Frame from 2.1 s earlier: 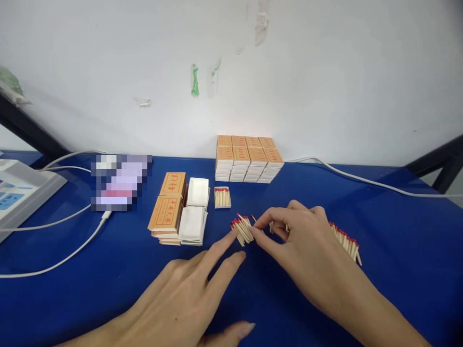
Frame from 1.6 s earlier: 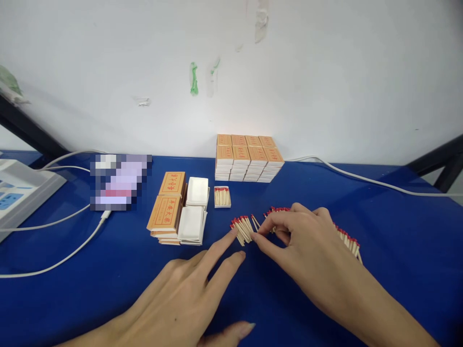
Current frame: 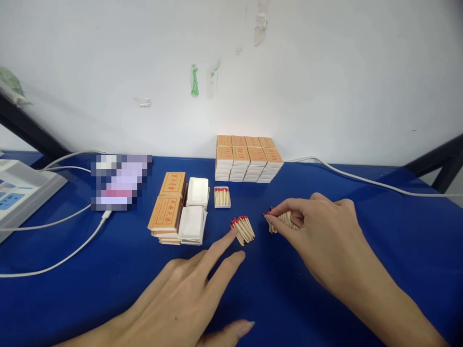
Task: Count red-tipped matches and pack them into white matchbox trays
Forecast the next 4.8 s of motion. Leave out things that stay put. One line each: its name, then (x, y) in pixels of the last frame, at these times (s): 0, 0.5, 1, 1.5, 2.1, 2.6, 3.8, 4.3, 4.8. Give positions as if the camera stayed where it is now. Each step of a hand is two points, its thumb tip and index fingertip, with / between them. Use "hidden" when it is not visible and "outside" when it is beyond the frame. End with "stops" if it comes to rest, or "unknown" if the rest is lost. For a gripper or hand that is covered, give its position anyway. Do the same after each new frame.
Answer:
red-tipped match: hidden hidden hidden hidden (268, 218) (263, 220) (255, 229) (252, 229) hidden
left hand: (239, 313)/(244, 256) (243, 314)/(244, 257) (244, 310)/(243, 255) (246, 312)/(244, 258) (239, 304)/(243, 265) (241, 302)/(245, 271) stops
right hand: (268, 214)/(269, 222) (273, 215)/(277, 225) (272, 217)/(278, 229) (275, 218)/(280, 232) (276, 217)/(282, 234) (272, 218)/(272, 230) (256, 217)/(260, 230) (255, 223)/(258, 235) (274, 213)/(276, 222)

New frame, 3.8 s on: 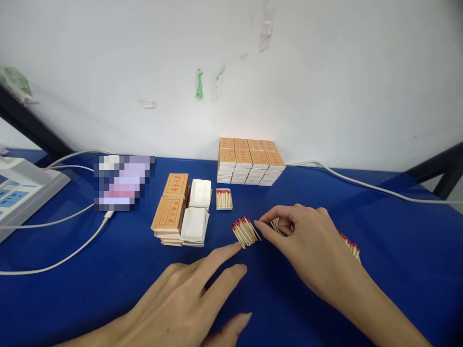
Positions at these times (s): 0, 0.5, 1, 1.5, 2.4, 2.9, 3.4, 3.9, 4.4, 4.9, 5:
red-tipped match: hidden hidden hidden (272, 221) (248, 226) (242, 230) hidden hidden hidden hidden hidden
red-tipped match: hidden hidden hidden hidden hidden hidden hidden hidden (270, 219) (257, 229) (255, 230)
left hand: (240, 307)/(246, 271) (243, 308)/(247, 271) (241, 307)/(246, 271) (243, 304)/(246, 270) (240, 303)/(247, 272) (239, 303)/(247, 271) (235, 300)/(242, 270) (255, 324)/(251, 276) (258, 338)/(250, 280) (259, 339)/(247, 282) (255, 328)/(246, 279)
right hand: (257, 220)/(261, 233) (257, 225)/(260, 238) (276, 217)/(277, 225) (279, 219)/(283, 233) (252, 223)/(256, 237) (253, 219)/(260, 236) (258, 218)/(261, 234) (264, 212)/(263, 224) (277, 218)/(279, 227) (259, 221)/(263, 233) (255, 222)/(261, 236)

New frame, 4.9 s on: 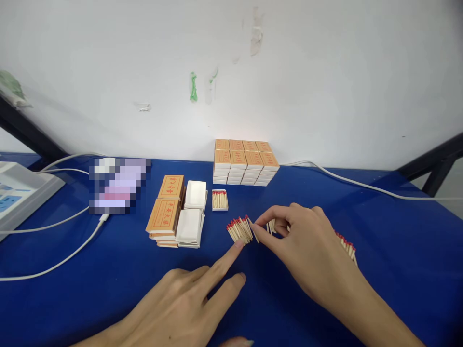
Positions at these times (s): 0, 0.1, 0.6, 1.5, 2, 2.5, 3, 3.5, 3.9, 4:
red-tipped match: (252, 229) (250, 230) (244, 219) hidden hidden hidden hidden hidden hidden hidden
red-tipped match: hidden hidden hidden (266, 223) (259, 226) (262, 226) (248, 222) (250, 223) hidden hidden
left hand: (252, 337)/(242, 282) (248, 326)/(241, 278) (247, 326)/(242, 281) (248, 324)/(244, 278) (244, 319)/(242, 279) (244, 325)/(240, 283) (245, 321)/(241, 283) (238, 317)/(243, 277) unknown
right hand: (254, 221)/(258, 233) (250, 222)/(256, 236) (246, 220)/(252, 234) (271, 222)/(270, 230) (265, 222)/(266, 233) (268, 225)/(268, 233) (253, 223)/(254, 234) (253, 222)/(256, 237) (253, 222)/(259, 239) (254, 223)/(260, 239)

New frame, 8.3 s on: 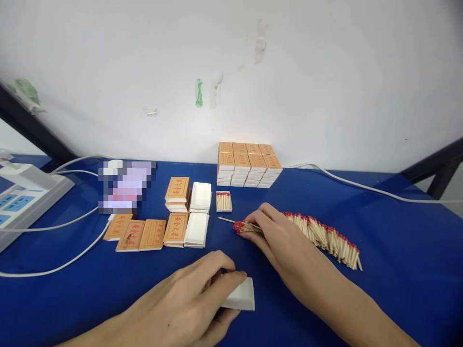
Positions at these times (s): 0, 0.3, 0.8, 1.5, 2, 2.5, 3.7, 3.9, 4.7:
bunch of red-tipped matches: (246, 227) (251, 227) (235, 270) (234, 273) (235, 274) (234, 272) (232, 275) stops
white matchbox tray: (238, 293) (235, 279) (233, 273) (233, 274) (236, 274) (234, 272) (233, 275) stops
left hand: (223, 304)/(247, 280) (226, 287)/(244, 261) (218, 286)/(227, 258) (220, 286)/(228, 262) (221, 285)/(231, 267) (220, 286)/(234, 260) (224, 287)/(238, 255) (224, 287)/(239, 255) (223, 289)/(235, 249)
right hand: (248, 228)/(245, 235) (253, 221)/(257, 232) (255, 279)/(241, 286) (236, 275)/(236, 275) (252, 226)/(253, 233) (250, 233)/(247, 237) (235, 279)/(239, 283) (235, 276)/(244, 277) (234, 264)/(242, 276)

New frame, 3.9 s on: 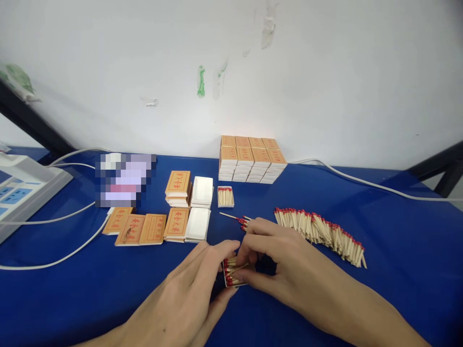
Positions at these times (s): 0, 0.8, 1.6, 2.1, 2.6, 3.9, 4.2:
red-tipped match: (229, 216) (229, 216) (229, 216) (229, 217) (245, 210) hidden hidden
right hand: (237, 271)/(246, 273) (236, 260)/(243, 272) (256, 214)/(258, 224) (235, 218)/(234, 216) (251, 206)/(252, 214) (250, 217)/(244, 215) (248, 225)/(252, 225)

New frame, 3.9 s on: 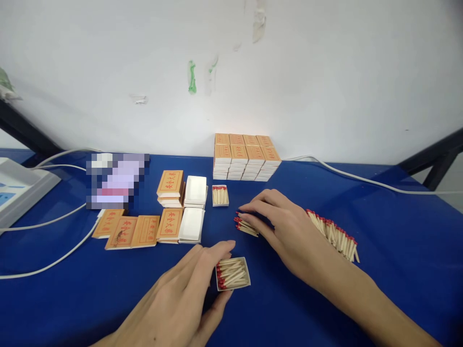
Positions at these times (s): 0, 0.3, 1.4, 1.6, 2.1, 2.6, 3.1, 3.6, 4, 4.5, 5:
bunch of red-tipped matches: (232, 274) (231, 273) (227, 264) (227, 265) (227, 266) (234, 258) (235, 267) (237, 269) (244, 258) (244, 254) (243, 253)
white matchbox tray: (233, 274) (232, 273) (228, 264) (227, 265) (227, 266) (235, 258) (235, 267) (237, 269) (244, 258) (244, 254) (243, 253)
small bunch of red-tipped matches: (247, 226) (246, 223) (239, 244) (230, 262) hidden hidden hidden hidden hidden hidden hidden
left hand: (218, 280)/(231, 247) (217, 280)/(232, 247) (214, 276)/(221, 237) (217, 278)/(226, 239) (215, 277)/(220, 236) (207, 272)/(229, 233) (211, 273)/(226, 232) (217, 288)/(221, 284) (220, 293)/(227, 304) (225, 299)/(227, 314) (225, 293)/(226, 302)
right hand: (243, 216)/(238, 213) (242, 224)/(246, 224) (255, 249)/(247, 255) (255, 271)/(244, 275) (247, 269)/(237, 284) (243, 283)/(231, 244) (237, 294)/(237, 267) (234, 305)/(228, 259) (249, 278)/(238, 252) (234, 273)/(237, 244) (248, 274)/(241, 246)

